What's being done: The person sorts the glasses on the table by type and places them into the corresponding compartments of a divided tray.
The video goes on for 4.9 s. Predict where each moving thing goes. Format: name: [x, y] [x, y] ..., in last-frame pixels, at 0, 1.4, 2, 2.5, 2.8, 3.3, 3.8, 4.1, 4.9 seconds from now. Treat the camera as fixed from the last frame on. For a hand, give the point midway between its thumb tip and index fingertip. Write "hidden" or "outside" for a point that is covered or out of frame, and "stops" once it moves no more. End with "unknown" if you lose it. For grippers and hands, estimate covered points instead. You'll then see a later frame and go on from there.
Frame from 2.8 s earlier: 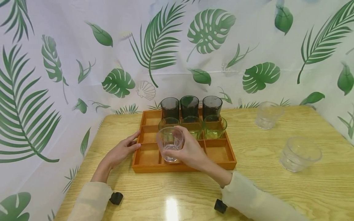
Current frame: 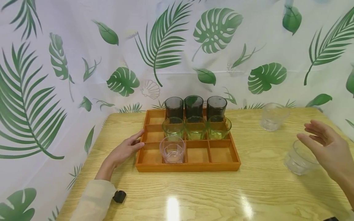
clear faceted glass: [303, 158] [303, 157] [302, 156] [298, 152] [293, 149] [285, 145] [277, 142] [270, 140] [249, 138]
right hand: [302, 126] [303, 143] [300, 143] [298, 138] [294, 135] [286, 132] [277, 130] [270, 128] [248, 127]

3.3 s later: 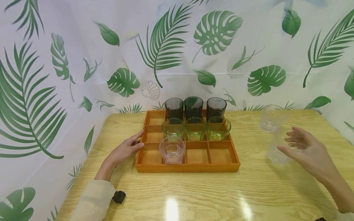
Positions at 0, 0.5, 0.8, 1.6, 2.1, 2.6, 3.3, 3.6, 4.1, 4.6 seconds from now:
clear faceted glass: [284, 146] [276, 144] [269, 141] [249, 139] [235, 140] [219, 142] [202, 142] [201, 145] [200, 148] [199, 150]
right hand: [285, 134] [276, 131] [269, 129] [248, 128] [235, 129] [219, 131] [204, 133] [204, 135] [203, 141] [203, 144]

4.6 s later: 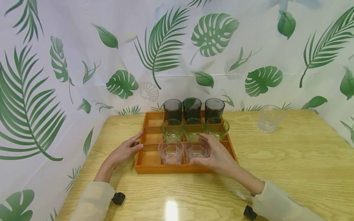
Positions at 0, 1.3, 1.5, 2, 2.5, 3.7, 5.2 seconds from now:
right hand: [202, 144] [243, 126] [250, 126] [268, 124] [281, 122] [272, 113] [274, 116]

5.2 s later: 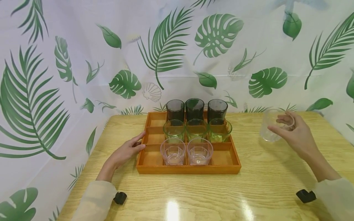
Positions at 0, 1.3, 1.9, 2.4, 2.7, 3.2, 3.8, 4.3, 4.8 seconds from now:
clear faceted glass: [276, 126] [274, 136] [258, 140] [248, 140] [241, 141] [230, 144] [227, 147] [227, 150] [226, 151]
right hand: [277, 118] [275, 128] [258, 131] [250, 132] [243, 133] [233, 135] [229, 139] [230, 144] [231, 146]

